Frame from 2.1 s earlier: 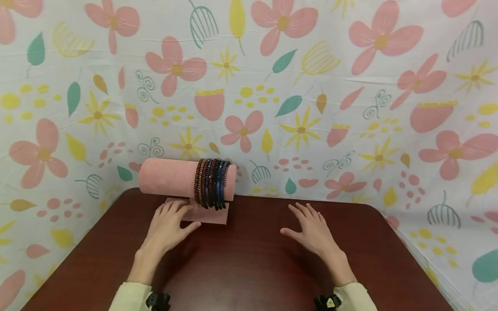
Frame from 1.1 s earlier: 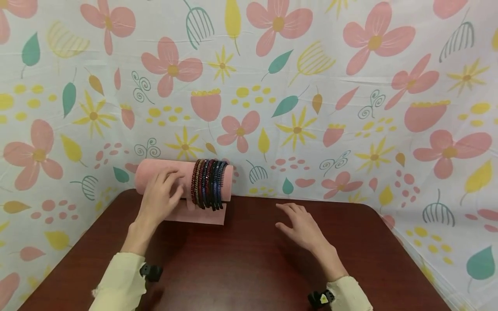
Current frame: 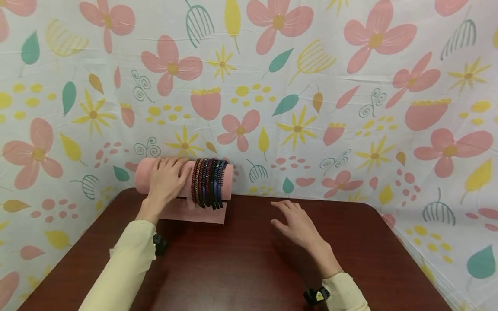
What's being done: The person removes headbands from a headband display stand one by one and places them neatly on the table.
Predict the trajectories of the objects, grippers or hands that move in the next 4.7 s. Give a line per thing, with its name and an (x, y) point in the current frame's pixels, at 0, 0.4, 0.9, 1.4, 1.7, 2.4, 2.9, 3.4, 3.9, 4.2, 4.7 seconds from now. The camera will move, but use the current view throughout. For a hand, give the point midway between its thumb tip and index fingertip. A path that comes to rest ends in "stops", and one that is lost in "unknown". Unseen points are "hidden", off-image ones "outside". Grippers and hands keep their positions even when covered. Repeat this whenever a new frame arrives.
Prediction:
right hand: (279, 212) (272, 210) (263, 207) (255, 199) (249, 194) (238, 189) (234, 184) (227, 183) stops

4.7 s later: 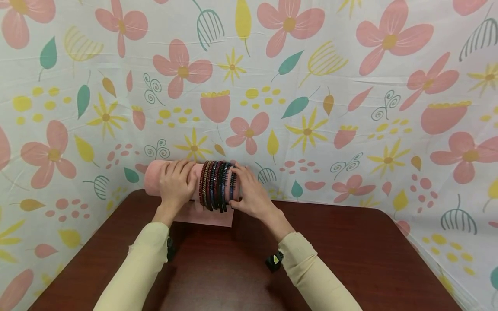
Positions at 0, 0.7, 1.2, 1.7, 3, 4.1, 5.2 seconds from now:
black headband with blue-gray beads: (232, 184) (233, 184) (241, 186) (245, 190) (246, 210) (247, 216) (248, 222)
right hand: (238, 186) (238, 184) (246, 185) (250, 189) (250, 202) (247, 207) (246, 215)

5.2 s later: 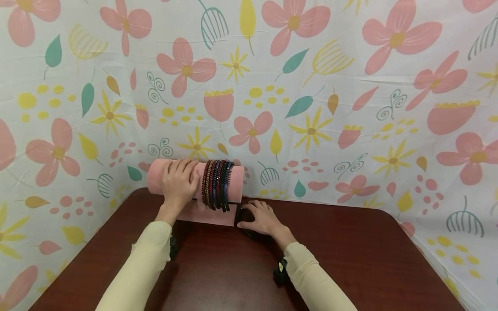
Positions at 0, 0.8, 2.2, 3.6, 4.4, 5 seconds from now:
right hand: (249, 215) (256, 202) (250, 182) (233, 180) (234, 180) (240, 179)

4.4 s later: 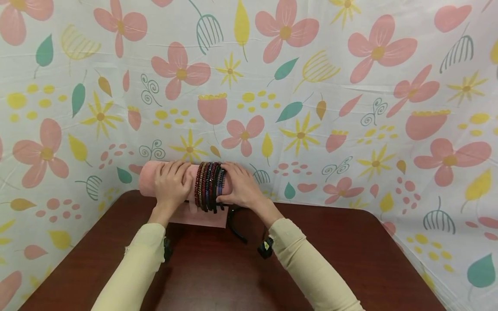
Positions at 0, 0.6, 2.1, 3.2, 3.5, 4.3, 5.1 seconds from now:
black headband with blue beads: (220, 185) (228, 184) (233, 184) (253, 192) (258, 197) (275, 214) (283, 221)
right hand: (227, 182) (232, 181) (236, 181) (256, 191) (260, 196) (275, 210) (278, 215)

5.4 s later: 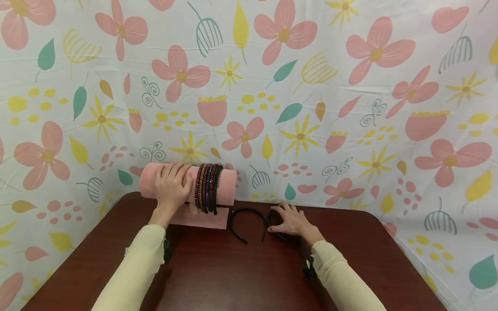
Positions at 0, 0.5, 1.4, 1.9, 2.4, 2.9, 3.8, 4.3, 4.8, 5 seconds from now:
right hand: (278, 217) (276, 209) (248, 189) (236, 185) (232, 183) (229, 184) (223, 184) stops

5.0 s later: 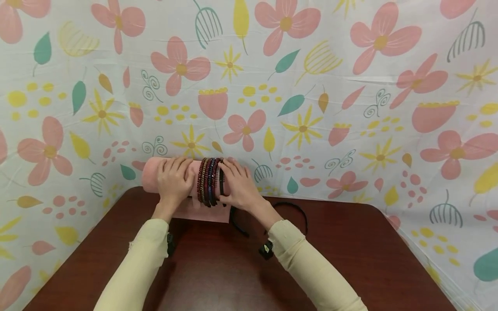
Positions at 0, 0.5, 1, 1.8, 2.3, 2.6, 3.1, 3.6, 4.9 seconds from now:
black headband with dark sparkly beads: (222, 181) (231, 177) (235, 178) (249, 179) (259, 182) (266, 185) (283, 191) (302, 198) (323, 215)
right hand: (226, 180) (235, 178) (238, 179) (252, 183) (263, 187) (270, 190) (285, 197) (303, 205) (320, 217)

